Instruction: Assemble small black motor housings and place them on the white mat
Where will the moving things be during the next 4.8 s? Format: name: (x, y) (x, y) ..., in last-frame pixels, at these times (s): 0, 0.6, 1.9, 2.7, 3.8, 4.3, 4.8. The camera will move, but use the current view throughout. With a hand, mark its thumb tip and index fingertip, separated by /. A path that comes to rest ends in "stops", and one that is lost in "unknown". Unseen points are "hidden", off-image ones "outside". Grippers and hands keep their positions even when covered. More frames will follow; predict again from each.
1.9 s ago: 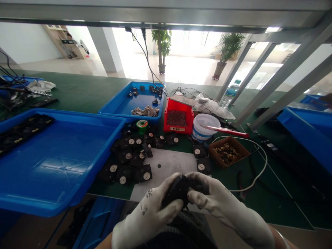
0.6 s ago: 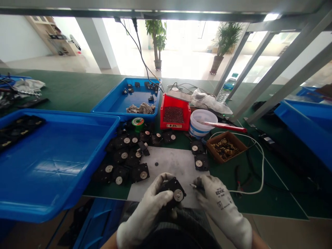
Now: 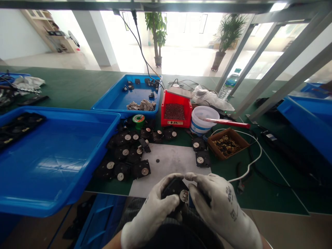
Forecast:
black square motor housing: (176, 193) (176, 193) (186, 190) (186, 198) (182, 190) stops
blue connector with white cable: (196, 195) (195, 193) (197, 178) (189, 185) (204, 189) stops
black housing cover with metal disc: (179, 193) (179, 193) (189, 187) hidden (185, 190) stops
left hand: (184, 196)/(184, 177) (184, 197)/(185, 179) (181, 187)/(183, 171) (184, 212)/(195, 181) (187, 192)/(182, 175) stops
right hand: (193, 182)/(186, 181) (192, 181)/(185, 179) (188, 181)/(188, 164) (188, 190)/(180, 171) (200, 177)/(193, 165) stops

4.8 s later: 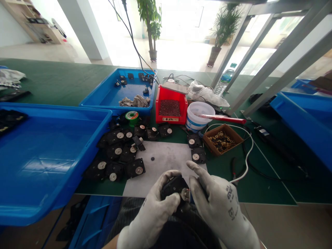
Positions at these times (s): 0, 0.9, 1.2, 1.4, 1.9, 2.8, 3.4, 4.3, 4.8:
black square motor housing: (176, 190) (175, 191) (174, 190) (174, 190) (174, 189) (171, 194) (173, 204) (170, 195) (166, 176)
blue connector with white cable: (198, 189) (197, 191) (197, 191) (197, 190) (196, 190) (184, 172) stops
left hand: (181, 192)/(177, 174) (183, 193)/(178, 176) (180, 192)/(177, 176) (179, 192)/(175, 176) (180, 192)/(176, 176) (163, 170)/(181, 175) (180, 186)/(192, 187) (156, 169)/(180, 180) (173, 191)/(163, 158)
right hand: (196, 176)/(188, 164) (193, 177)/(188, 164) (192, 177)/(186, 164) (192, 177)/(185, 165) (191, 176)/(184, 164) (164, 216)/(178, 191) (173, 204)/(187, 206) (177, 198)/(181, 194) (168, 140)/(175, 142)

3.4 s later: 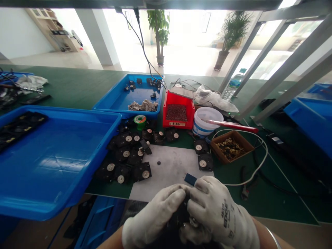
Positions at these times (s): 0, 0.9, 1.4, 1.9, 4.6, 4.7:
black square motor housing: (181, 213) (177, 203) (173, 183) (172, 176) (169, 171) (170, 173)
small black motor: hidden hidden hidden hidden (138, 78) (142, 72)
left hand: (189, 195)/(201, 197) (164, 175)/(187, 187) (180, 199)/(170, 163) (175, 189)/(173, 164) (172, 179)/(169, 163) (173, 180)/(169, 161)
right hand: (181, 213)/(195, 216) (185, 206)/(188, 202) (175, 145)/(181, 147) (172, 130)/(172, 126) (135, 83)/(137, 80) (139, 80)/(139, 77)

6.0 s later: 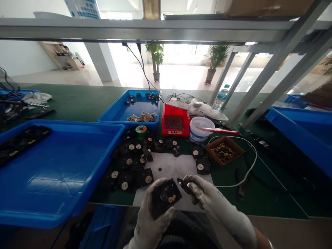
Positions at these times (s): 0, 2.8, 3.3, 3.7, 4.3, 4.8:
black square motor housing: (167, 196) hidden hidden hidden (174, 184) (175, 185)
right hand: (185, 183)/(180, 183) (188, 188)/(189, 181) (185, 188)/(186, 182) (194, 185)/(190, 182) (183, 185)/(180, 186) (182, 185)/(180, 186)

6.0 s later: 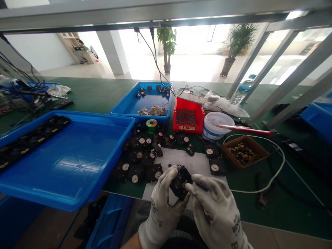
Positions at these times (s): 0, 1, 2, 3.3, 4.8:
black square motor housing: (181, 183) (176, 184) (159, 189) (186, 196) hidden
black housing cover with metal disc: hidden hidden (179, 173) (189, 192) hidden
left hand: (186, 189)/(175, 173) (181, 191)/(169, 171) (162, 195)/(152, 176) (182, 199)/(181, 183) unknown
right hand: (198, 193)/(188, 185) (199, 192)/(183, 182) (191, 177)/(180, 158) (192, 187)/(188, 170) unknown

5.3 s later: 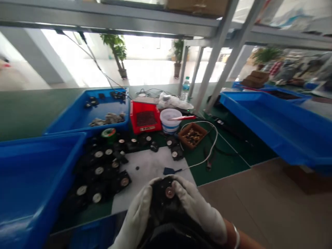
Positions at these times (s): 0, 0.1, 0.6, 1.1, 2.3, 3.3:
black square motor housing: (165, 193) (163, 194) (144, 195) (151, 190) (155, 192) (156, 191)
blue connector with white cable: (169, 171) (169, 171) (169, 171) (177, 172) (172, 182) (173, 183)
black housing cover with metal disc: (167, 191) (165, 193) (146, 193) (153, 188) (157, 190) (158, 190)
left hand: (149, 193)/(158, 182) (149, 192)/(157, 183) (136, 195)/(139, 187) (152, 196)/(151, 182) (158, 190)/(155, 182) (158, 188)/(155, 181)

